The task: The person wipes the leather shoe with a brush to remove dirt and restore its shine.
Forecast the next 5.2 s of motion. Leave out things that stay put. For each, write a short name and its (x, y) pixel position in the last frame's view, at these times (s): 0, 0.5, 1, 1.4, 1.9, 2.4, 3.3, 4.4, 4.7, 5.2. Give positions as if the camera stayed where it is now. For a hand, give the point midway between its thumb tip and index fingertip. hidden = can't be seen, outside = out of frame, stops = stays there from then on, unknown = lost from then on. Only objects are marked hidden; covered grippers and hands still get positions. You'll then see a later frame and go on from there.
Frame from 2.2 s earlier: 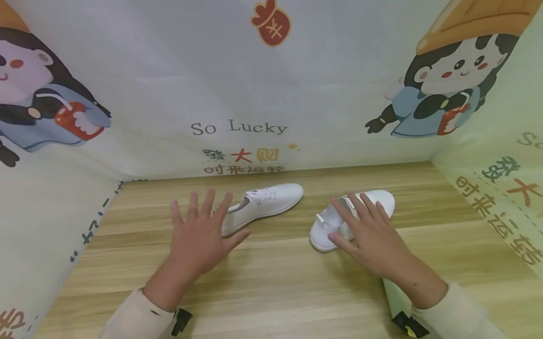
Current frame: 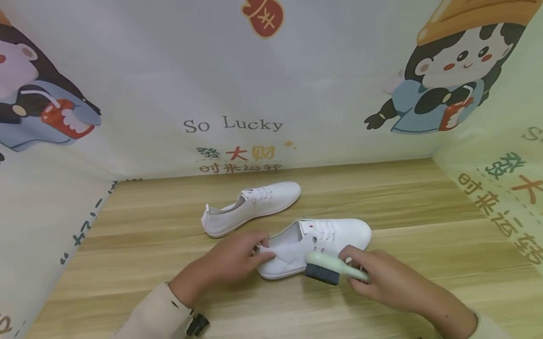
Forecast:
pale green shoe brush: (334, 267) (300, 253) (285, 269) (291, 252) (293, 271) (298, 259) (307, 259) (312, 250) (312, 258) (314, 266)
left hand: (263, 248) (254, 244) stops
right hand: (332, 268) (296, 244) (289, 262) (293, 251) (295, 263) (300, 254) (305, 254) (303, 245) (304, 252) (305, 257)

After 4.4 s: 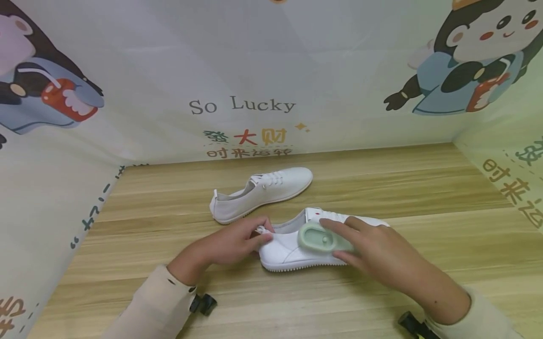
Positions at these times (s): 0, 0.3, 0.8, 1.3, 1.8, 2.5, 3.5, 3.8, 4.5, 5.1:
white leather shoe: (319, 239) (319, 235) (321, 236) (318, 238) (318, 237) (316, 233) (308, 234) stops
pale green shoe brush: (327, 240) (328, 249) (329, 257) (338, 245) (339, 252) (338, 246) (338, 235) stops
left hand: (266, 233) (266, 234) (266, 234) (265, 234) (265, 233) (263, 232) (256, 227) stops
right hand: (316, 235) (317, 242) (318, 248) (328, 241) (329, 246) (328, 240) (328, 229) stops

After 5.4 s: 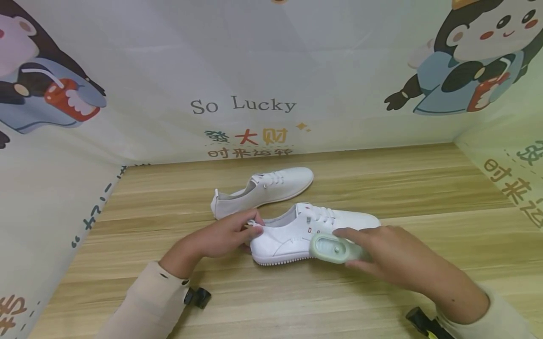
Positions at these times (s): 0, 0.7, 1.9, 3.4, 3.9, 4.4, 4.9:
pale green shoe brush: (340, 250) (347, 233) (348, 241) (334, 242) (299, 247) (285, 249) (326, 247)
right hand: (328, 243) (336, 229) (338, 237) (325, 236) (293, 240) (281, 243) (316, 239)

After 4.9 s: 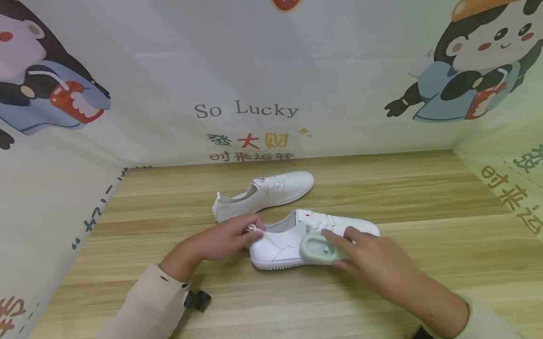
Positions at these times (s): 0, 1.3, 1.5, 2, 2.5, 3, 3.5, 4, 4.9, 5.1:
pale green shoe brush: (327, 250) (294, 255) (292, 255) (331, 252) (328, 251) (292, 254) (319, 249) (339, 251) (295, 259) (310, 258)
right hand: (317, 243) (292, 250) (290, 251) (324, 246) (320, 245) (290, 249) (312, 244) (333, 248) (295, 257) (306, 255)

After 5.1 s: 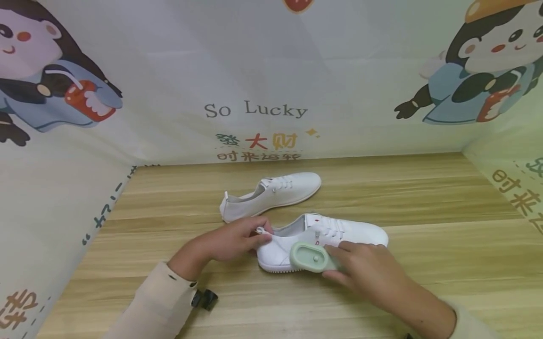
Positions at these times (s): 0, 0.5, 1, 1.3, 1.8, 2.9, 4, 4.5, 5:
white leather shoe: (321, 237) (316, 243) (312, 246) (311, 246) (311, 245) (314, 254) stops
pale green shoe brush: (317, 259) (349, 256) (362, 241) (367, 231) (368, 239) (368, 239) (374, 240) (369, 255) (385, 247)
left hand: (265, 234) (261, 234) (264, 228) (268, 237) (268, 248) (266, 255) stops
right hand: (313, 256) (344, 253) (351, 238) (355, 226) (355, 234) (354, 234) (360, 235) (355, 249) (371, 243)

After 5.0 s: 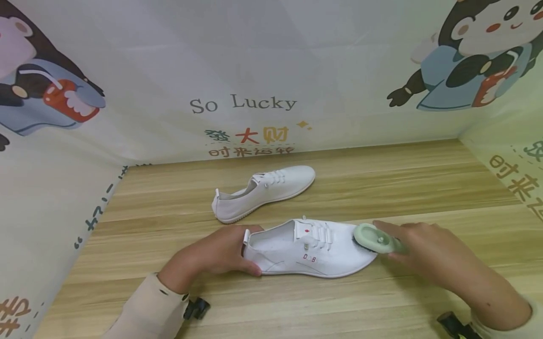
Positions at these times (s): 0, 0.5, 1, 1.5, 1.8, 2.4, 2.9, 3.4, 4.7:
pale green shoe brush: (380, 240) (365, 233) (364, 249) (380, 248) (380, 237) (364, 232) (365, 247) (384, 236) (372, 244)
right hand: (366, 236) (352, 228) (350, 245) (365, 242) (365, 232) (352, 226) (351, 240) (369, 232) (357, 237)

